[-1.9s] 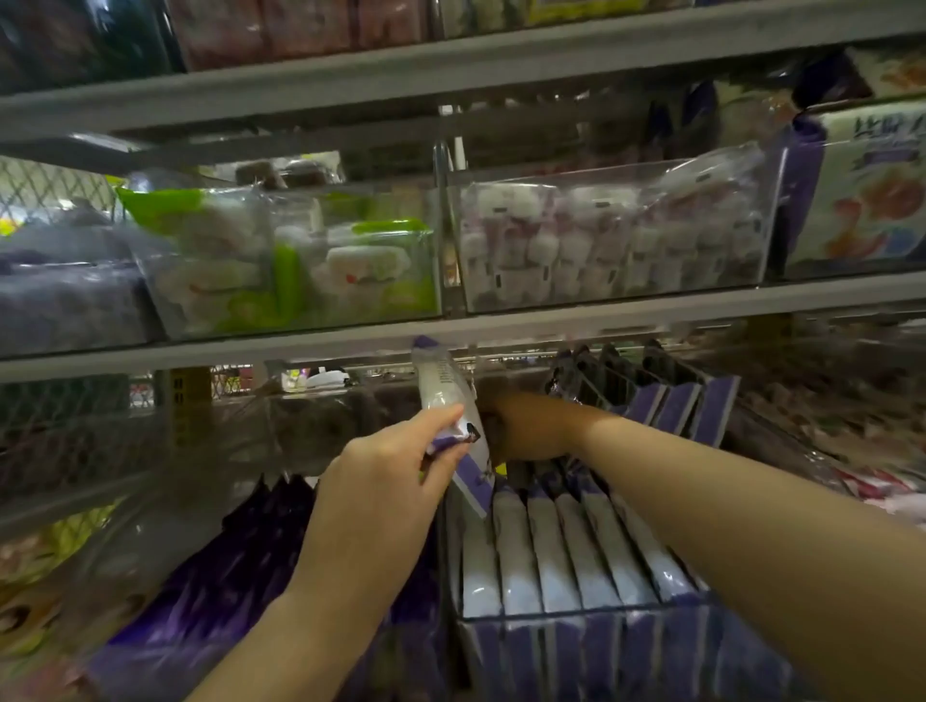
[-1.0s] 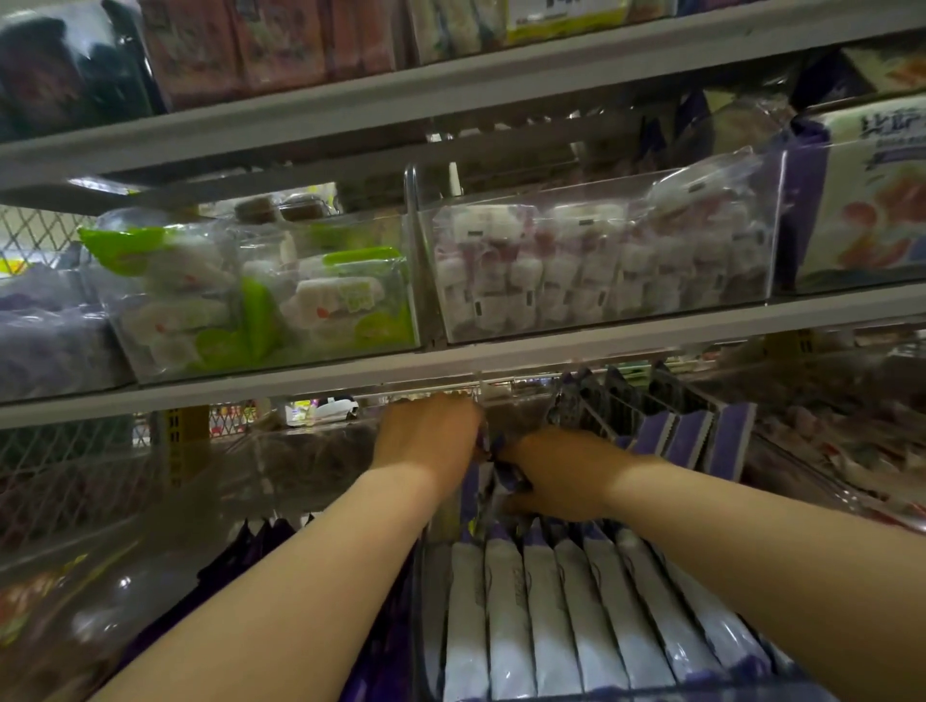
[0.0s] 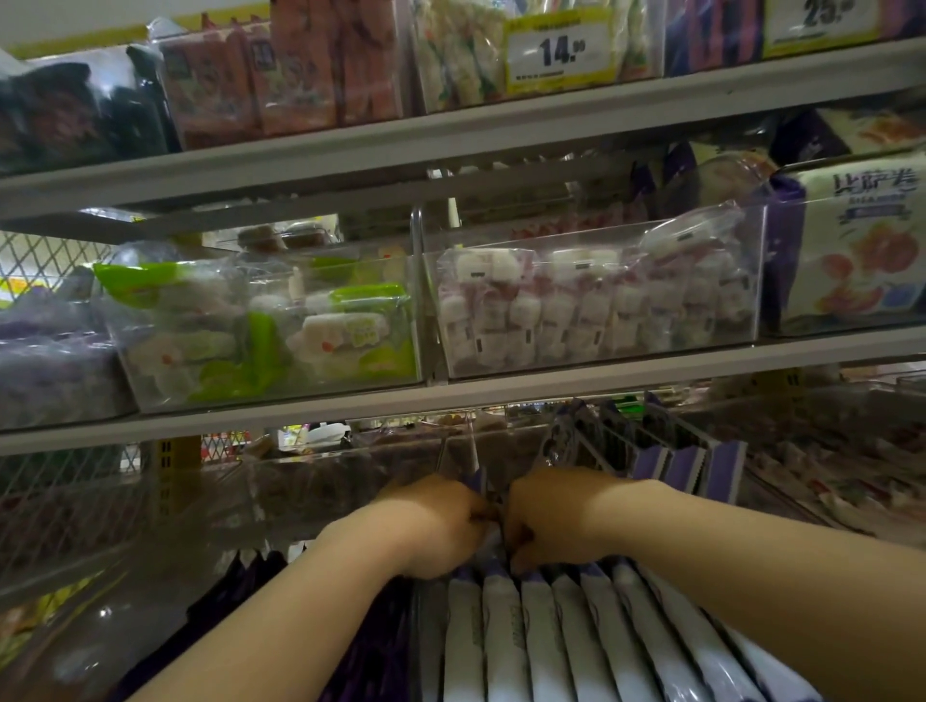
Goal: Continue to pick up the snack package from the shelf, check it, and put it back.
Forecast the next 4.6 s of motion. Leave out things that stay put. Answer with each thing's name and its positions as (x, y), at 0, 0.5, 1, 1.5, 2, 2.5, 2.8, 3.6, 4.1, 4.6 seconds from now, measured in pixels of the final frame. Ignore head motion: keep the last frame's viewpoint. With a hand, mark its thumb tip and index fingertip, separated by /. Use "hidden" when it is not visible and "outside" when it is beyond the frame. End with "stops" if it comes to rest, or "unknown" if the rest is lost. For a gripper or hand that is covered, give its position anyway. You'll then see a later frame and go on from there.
purple and white seaweed roll packet: (479, 514) (484, 524) (489, 530) (492, 543) (497, 560) stops
purple and white seaweed roll packet: hidden hidden (531, 499) (633, 532) outside outside outside outside outside outside
left hand: (488, 519)/(499, 527) (467, 521)/(495, 510) (465, 519)/(498, 503) (539, 486)/(502, 443) outside outside outside outside outside outside
right hand: (507, 561)/(514, 553) (500, 552)/(508, 527) (521, 437)/(525, 445) (770, 536)/(799, 589) outside outside outside outside outside outside

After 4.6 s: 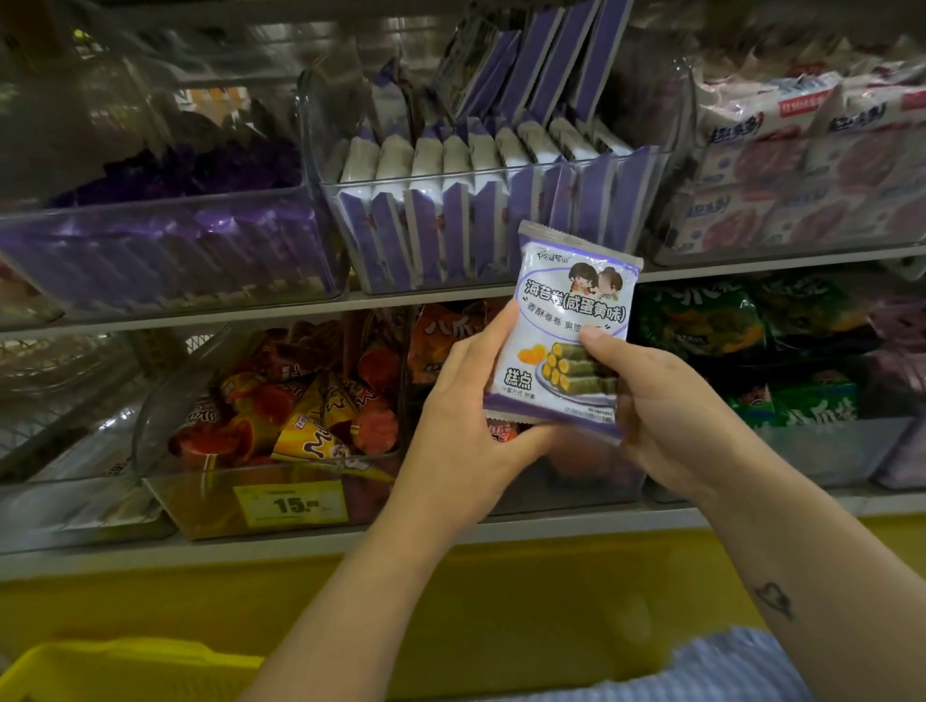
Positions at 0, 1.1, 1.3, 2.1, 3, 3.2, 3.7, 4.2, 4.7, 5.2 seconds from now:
purple and white seaweed roll packet: (566, 333) (502, 369) (490, 366) (458, 325) (514, 363) (530, 335) (517, 358) (496, 383) (490, 228) outside
left hand: (575, 423)/(519, 298) (480, 348)/(475, 295) (461, 346)/(452, 304) (404, 329)/(390, 284) (472, 332)/(432, 320) (534, 374)/(492, 314) (528, 401)/(456, 297) (438, 338)/(470, 343) (499, 296)/(445, 183) (383, 21)/outside
right hand: (573, 331)/(543, 351) (509, 396)/(538, 313) (509, 399)/(527, 300) (564, 369)/(570, 367) (553, 346)/(505, 352) (558, 343)/(528, 321) (537, 370)/(507, 335) (525, 394)/(484, 360) (545, 209)/(511, 183) (371, 52)/outside

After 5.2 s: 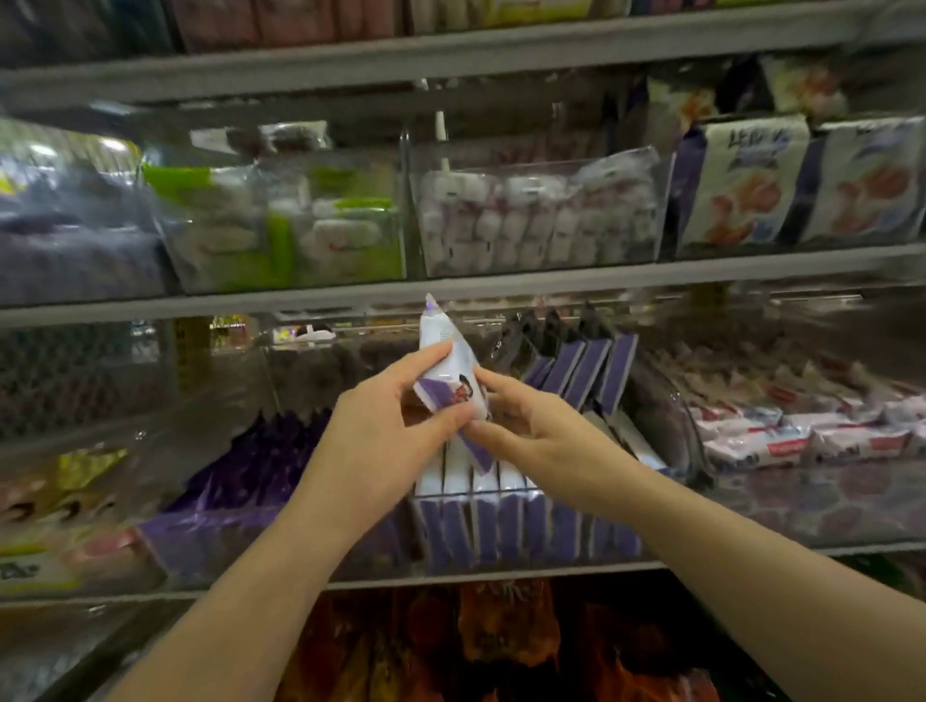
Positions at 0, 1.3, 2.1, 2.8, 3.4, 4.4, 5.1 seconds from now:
purple and white seaweed roll packet: (451, 379) hidden hidden hidden hidden (448, 429) (448, 429)
purple and white seaweed roll packet: (531, 369) hidden (509, 352) (524, 362) (534, 492) outside outside
left hand: (469, 410)/(448, 336) (466, 378)/(469, 351) (463, 396)/(472, 384) (470, 376)/(478, 360) (527, 478)/(492, 420) (558, 701)/(559, 663) (502, 661)/(536, 668)
right hand: (458, 421)/(465, 359) (469, 380)/(480, 381) (505, 371)/(490, 339) (523, 382)/(511, 346) (563, 567)/(584, 455) (600, 685)/(570, 682) (613, 651)/(577, 637)

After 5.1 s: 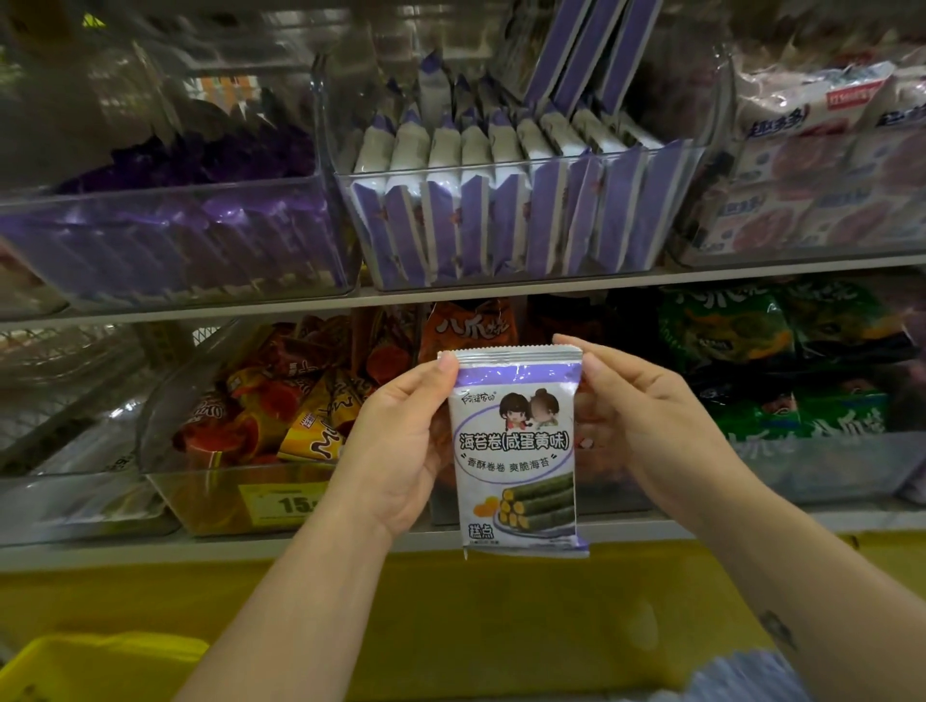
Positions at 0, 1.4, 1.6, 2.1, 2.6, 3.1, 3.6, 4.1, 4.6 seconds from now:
purple and white seaweed roll packet: (515, 450) (543, 386) (511, 376) (522, 406) (502, 414) (477, 402) (471, 391) (473, 376) (528, 371)
left hand: (457, 360)/(493, 368) (547, 424)/(533, 353) (547, 419)/(512, 329) (512, 422)/(503, 345) (476, 397)/(463, 323) (449, 378)/(439, 337) (434, 367)/(412, 327) (428, 360)/(433, 325) (505, 375)/(484, 324)
right hand: (578, 355)/(541, 346) (573, 370)/(527, 366) (546, 411)/(530, 365) (543, 424)/(561, 344) (533, 442)/(547, 311) (561, 446)/(526, 396) (569, 424)/(546, 390) (523, 455)/(503, 398) (549, 399)/(517, 355)

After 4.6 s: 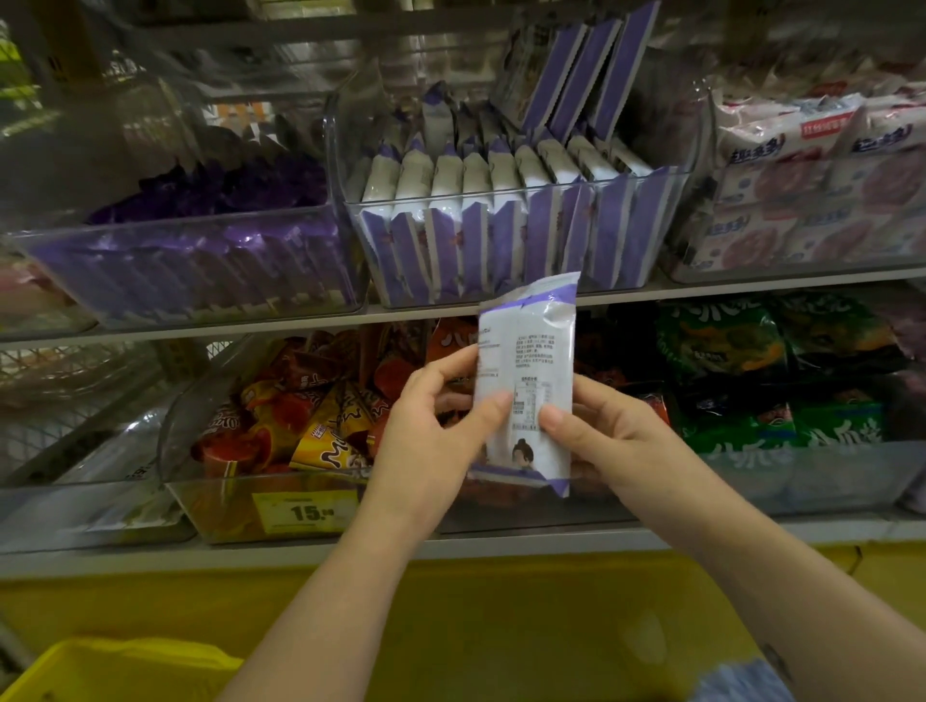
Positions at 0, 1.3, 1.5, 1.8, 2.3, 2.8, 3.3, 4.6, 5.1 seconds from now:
purple and white seaweed roll packet: (524, 384) (489, 225) (419, 143) (389, 129) (399, 152) (405, 162) (390, 94) stops
purple and white seaweed roll packet: hidden hidden hidden hidden hidden (470, 107) (512, 5) (521, 440) (522, 448)
left hand: (504, 388)/(484, 339) (490, 250)/(455, 121) (418, 70)/outside (391, 50)/outside (394, 89)/(383, 80) (395, 101)/(398, 58) outside/(406, 87) (500, 392)/(507, 379) (492, 402)/(513, 394)
right hand: (544, 410)/(514, 369) (558, 220)/(583, 121) (465, 108)/(455, 49) (479, 89)/(456, 79) (462, 134)/(467, 144) (475, 38)/(464, 48) outside (546, 378)/(515, 378) (539, 390)/(527, 389)

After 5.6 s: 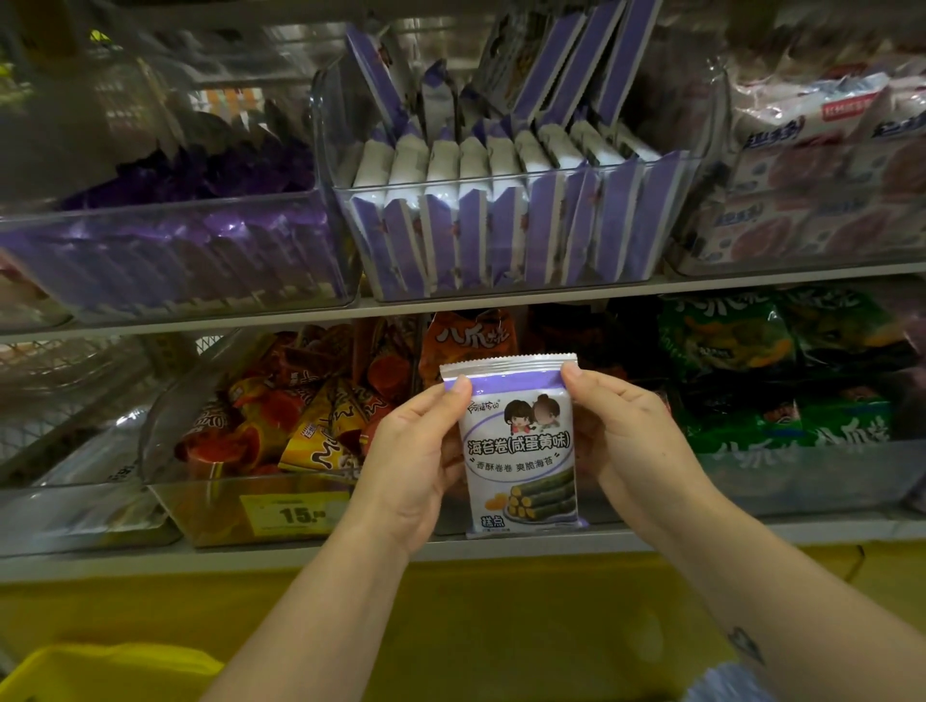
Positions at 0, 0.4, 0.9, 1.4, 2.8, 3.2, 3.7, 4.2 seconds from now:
purple and white seaweed roll packet: (517, 446) (497, 448) (525, 446) (518, 421) (482, 408) (476, 398) (486, 404) (476, 379)
left hand: (473, 387)/(501, 385) (448, 375)/(471, 377) (493, 443)/(512, 411) (476, 419)/(472, 382) (441, 401)/(438, 366) (431, 394)/(427, 356) (443, 362)/(392, 312) (505, 423)/(441, 368)
right hand: (557, 366)/(519, 382) (519, 418)/(487, 420) (536, 413)/(498, 438) (536, 401)/(505, 394) (540, 434)/(551, 383) (559, 394)/(563, 396) (536, 403)/(538, 382) (512, 436)/(509, 400)

